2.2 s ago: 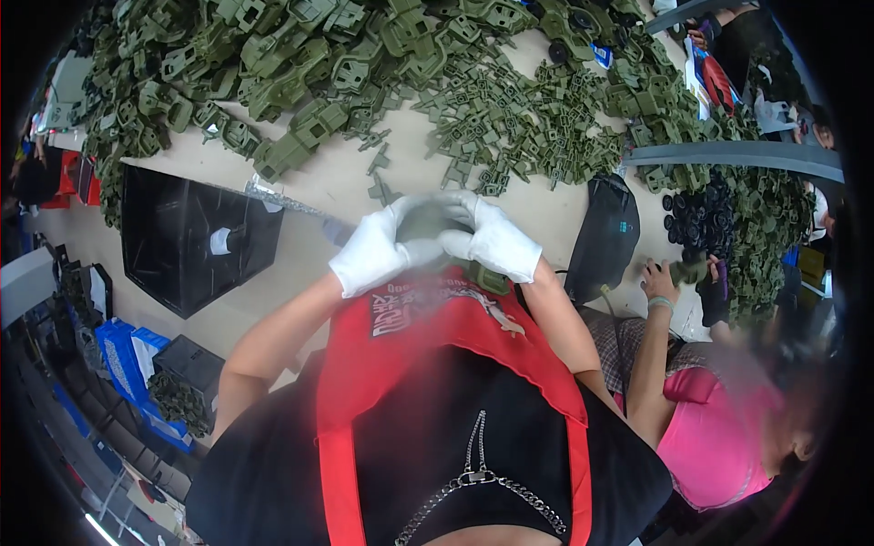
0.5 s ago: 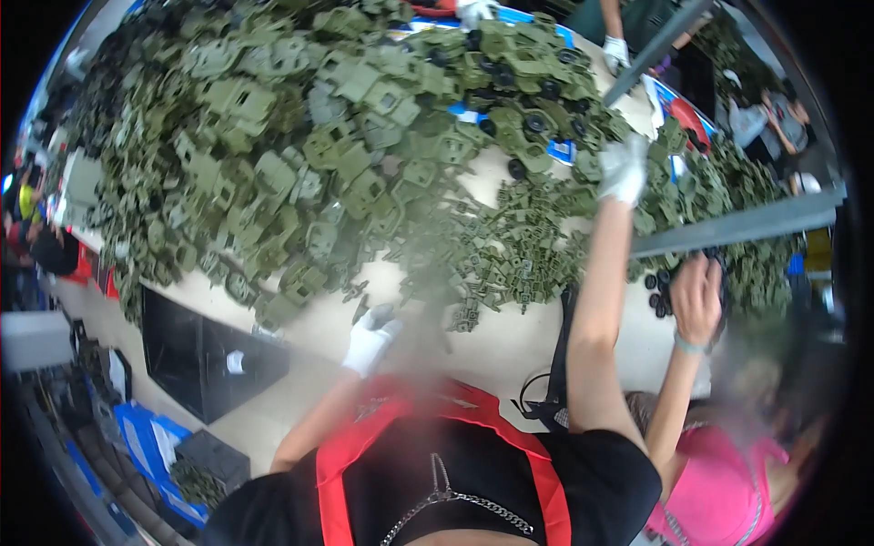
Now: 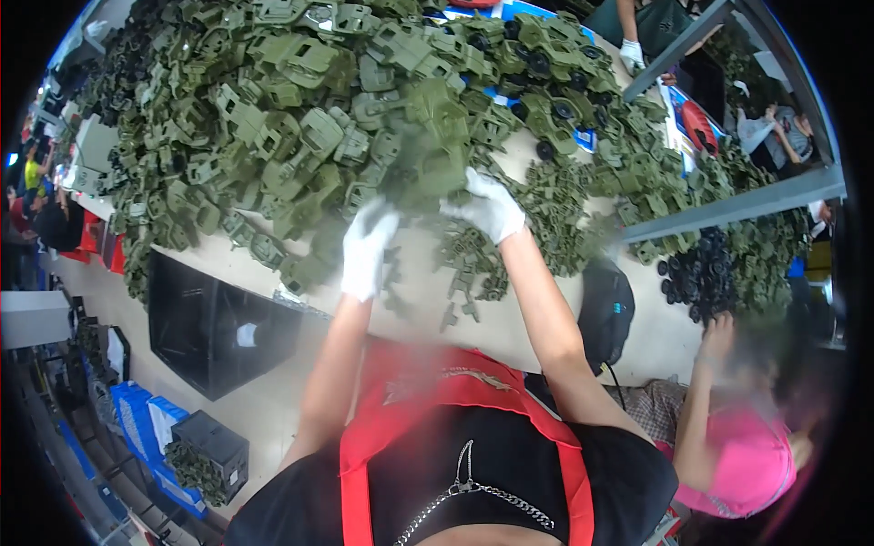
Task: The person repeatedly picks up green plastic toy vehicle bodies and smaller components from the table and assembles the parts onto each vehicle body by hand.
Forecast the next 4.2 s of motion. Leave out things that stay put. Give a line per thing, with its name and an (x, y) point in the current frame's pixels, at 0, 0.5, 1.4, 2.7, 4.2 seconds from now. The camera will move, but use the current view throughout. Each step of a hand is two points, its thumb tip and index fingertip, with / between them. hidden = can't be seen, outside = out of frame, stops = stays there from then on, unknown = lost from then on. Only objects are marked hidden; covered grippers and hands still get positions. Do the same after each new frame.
green toy vehicle body: (417, 153) (423, 259) (468, 276) (459, 286) (402, 271)
green toy vehicle chassis: (440, 136) (468, 246) hidden hidden hidden
small green plastic part: hidden hidden (500, 234) (479, 243) hidden
left hand: (399, 220)/(385, 198) (425, 292)/(420, 237) (485, 257)/(476, 214) (474, 283)/(472, 250) (428, 298)/(423, 263)
right hand: (455, 188)/(448, 166) (463, 282)/(465, 250) (492, 247)/(502, 234) (491, 260)/(494, 243) (449, 320)/(451, 315)

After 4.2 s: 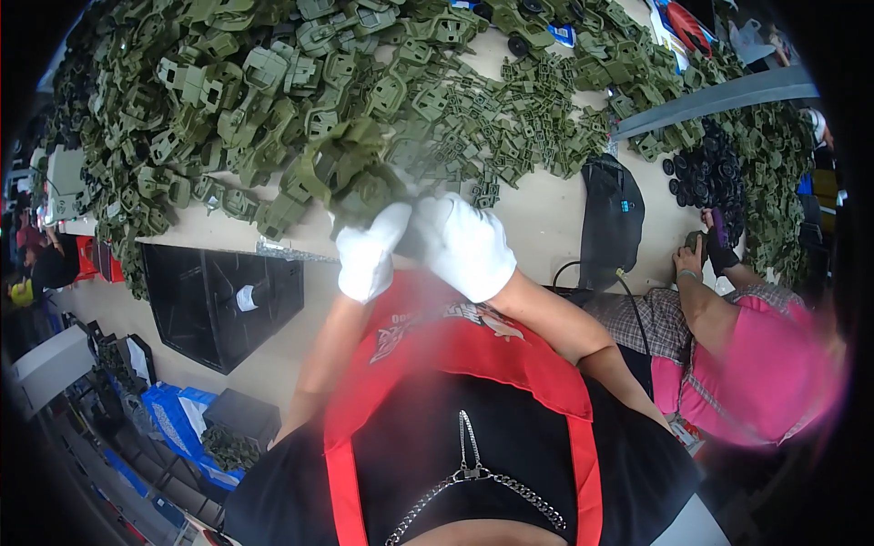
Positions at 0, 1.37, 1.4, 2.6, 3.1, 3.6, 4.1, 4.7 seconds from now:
green toy vehicle body: (363, 188) (327, 198) (327, 197) (354, 159) (428, 195) (447, 258) (430, 254) (427, 249)
green toy vehicle chassis: hidden (402, 152) (407, 153) (378, 173) (442, 183) (450, 252) (437, 246) (433, 241)
left hand: (397, 212)/(386, 175) (326, 196)/(316, 173) (322, 195)/(316, 172) (363, 159)/(386, 126) (401, 226)/(372, 173) (455, 294)/(445, 235) (453, 256)/(444, 238) (456, 243)/(445, 208)
right hand: (427, 234)/(428, 228) (411, 124)/(431, 118) (414, 125)/(431, 118) (373, 146)/(382, 130) (474, 208)/(465, 150) (464, 289)/(461, 232) (454, 226)/(443, 186) (453, 225)/(445, 175)

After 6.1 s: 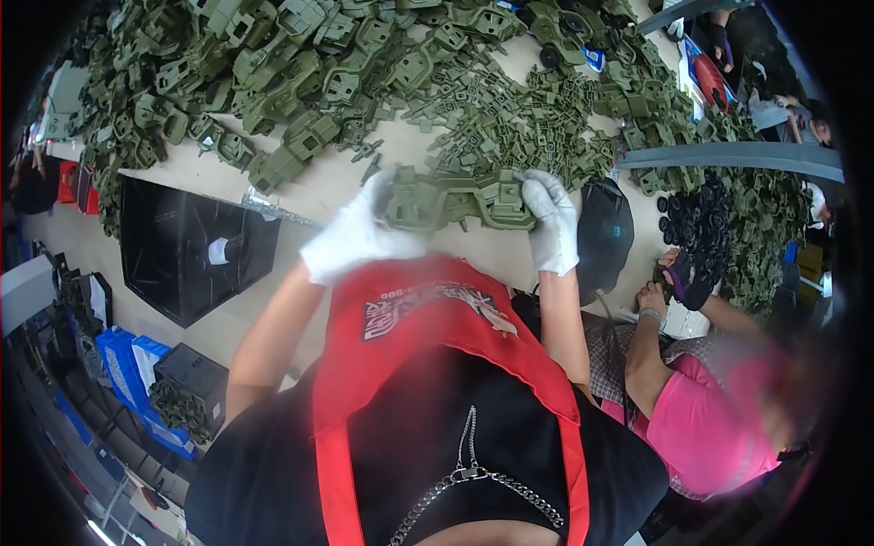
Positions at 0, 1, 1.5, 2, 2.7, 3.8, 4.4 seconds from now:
green toy vehicle body: (457, 201) (448, 235) (491, 128) (430, 59) (467, 37) stops
green toy vehicle chassis: (457, 191) (448, 230) (489, 125) hidden hidden hidden hidden
green toy vehicle body: hidden hidden hidden hidden (449, 105) (402, 135) (414, 165)
small green plastic part: hidden hidden hidden hidden hidden (456, 130) (436, 130)
left hand: (421, 237)/(399, 164) (423, 246)/(422, 198) (463, 147)/(446, 98) (426, 194)/(412, 165) (459, 137)/(442, 114) (419, 145)/(409, 111) (441, 168)/(414, 126)
right hand: (521, 189)/(522, 168) (435, 245)/(427, 195) (499, 134)/(500, 126) (466, 62)/(465, 71) (450, 161)/(469, 117) (450, 130)/(467, 111) (446, 134)/(456, 125)

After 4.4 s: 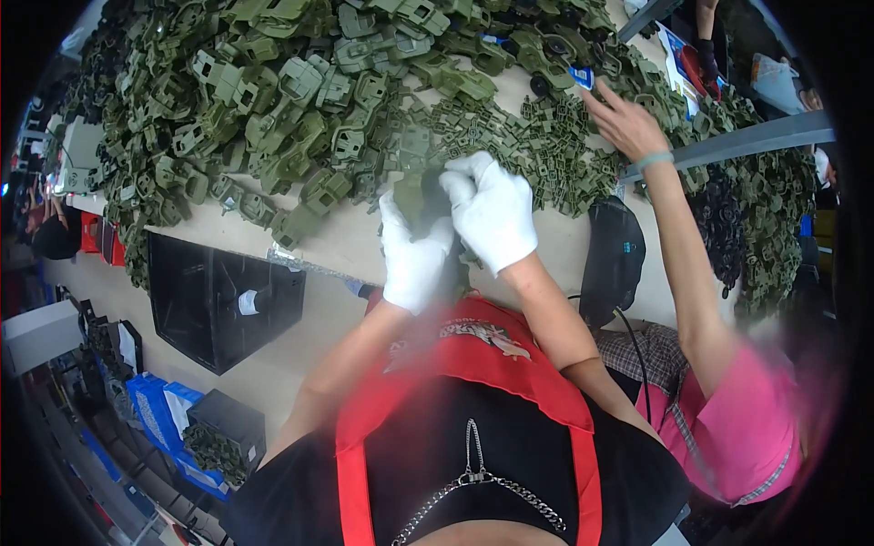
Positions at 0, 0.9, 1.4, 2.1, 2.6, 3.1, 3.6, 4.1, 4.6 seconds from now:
green toy vehicle body: (423, 212) (410, 219) (399, 236) (380, 245) (360, 231) (387, 232) (358, 199) (427, 261) (458, 282)
green toy vehicle chassis: hidden (416, 167) (416, 167) (416, 167) (432, 167) (388, 210) (396, 228) (438, 254) (461, 275)
small green plastic part: hidden (518, 153) (447, 256) (418, 260) hidden hidden hidden hidden hidden
left hand: (449, 212)/(420, 175) (417, 225)/(425, 213) (420, 248)/(413, 224) (399, 254)/(399, 229) (320, 217)/(350, 200) (369, 226)/(387, 198) (366, 207)/(381, 178) (419, 295)/(406, 229) (459, 312)/(437, 259)
right hand: (450, 180)/(458, 171) (500, 172)/(511, 167) (453, 272)/(463, 253) (426, 270)/(430, 253) (442, 156)/(450, 143) (426, 220)/(417, 200) (417, 235)/(419, 189) (461, 282)/(450, 222) (480, 301)/(459, 237)

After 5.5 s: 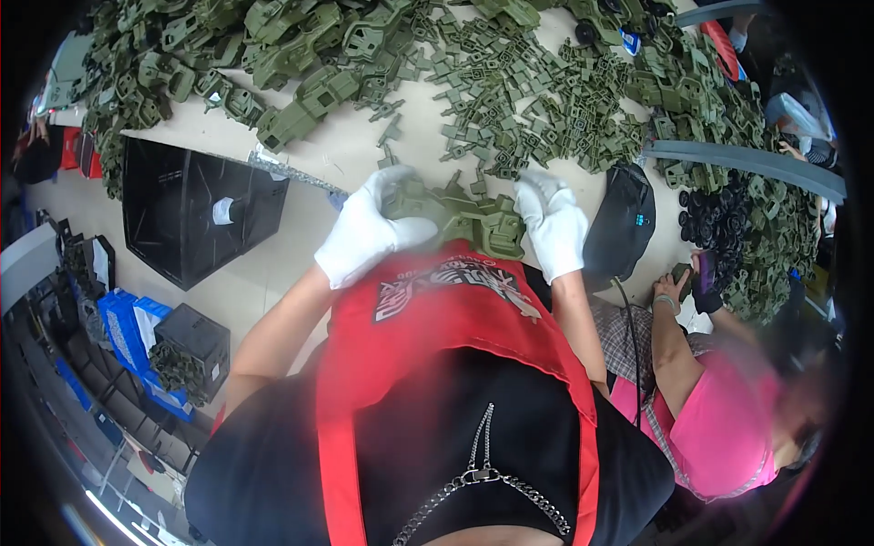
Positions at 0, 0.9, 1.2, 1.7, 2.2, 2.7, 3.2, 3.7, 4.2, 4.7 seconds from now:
green toy vehicle body: (457, 218) (443, 229) (456, 221) (492, 121) (722, 99) hidden hidden hidden hidden hidden
green toy vehicle chassis: (457, 209) (441, 223) (456, 215) (496, 115) hidden hidden hidden hidden hidden hidden
green toy vehicle body: (307, 106) (307, 106) (307, 106) (307, 106) (297, 102) (353, 146) (424, 158) (463, 225) (410, 125) (402, 128)
green toy vehicle chassis: hidden hidden hidden hidden hidden (393, 132) (426, 168) (477, 223) (471, 130) (449, 57)
left hand: (432, 229)/(413, 172) (433, 247)/(413, 186) (436, 232)/(429, 183) (488, 141)/(472, 88) (314, 126)/(304, 85) (457, 159)/(392, 96) (437, 204)/(416, 126) (430, 197)/(434, 133) (399, 170)/(400, 113) (430, 136)/(429, 113)
right hand: (515, 190)/(516, 177) (434, 240)/(422, 193) (445, 231)/(437, 189) (479, 151)/(498, 139) (711, 60)/(694, 52) (459, 116)/(461, 93) (479, 190)/(494, 126) (487, 238)/(451, 186) (459, 162)/(452, 147) (512, 123)/(528, 123)

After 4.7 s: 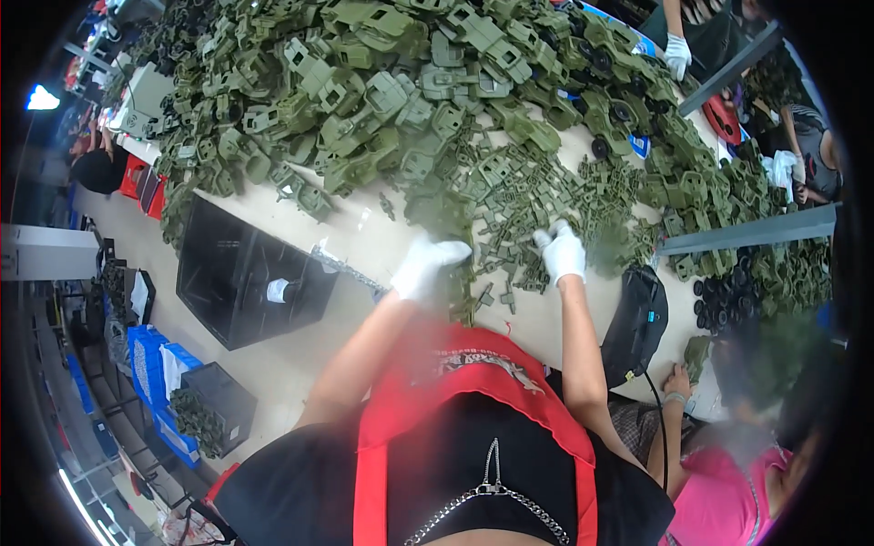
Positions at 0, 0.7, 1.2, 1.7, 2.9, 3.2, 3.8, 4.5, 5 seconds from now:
green toy vehicle body: (444, 246) (473, 278) (473, 281) (454, 249) (424, 260) (419, 249) (419, 266) (387, 205) (403, 189)
green toy vehicle chassis: (489, 175) (489, 175) (489, 175) (489, 175) (489, 175) (489, 175) (489, 175) (445, 220) (431, 206)
small green plastic part: (549, 229) (491, 239) (482, 252) hidden hidden hidden hidden hidden hidden
small green plastic part: hidden hidden hidden (549, 230) (459, 294) (460, 279) (454, 293) hidden hidden
left hand: (465, 249)/(466, 229) (487, 279)/(471, 232) (471, 272)/(468, 249) (453, 244)/(460, 241) (441, 299)/(452, 279) (445, 284)/(449, 256) (437, 292)/(437, 273) (365, 222)/(406, 197) (405, 212)/(420, 169)
right hand: (536, 235)/(550, 234) (500, 245)/(507, 242) (485, 259)/(492, 248) (544, 241)/(549, 237) (463, 318)/(469, 313) (464, 298)/(472, 282) (464, 306)/(466, 294) (457, 202)/(454, 178) (439, 185)/(436, 165)

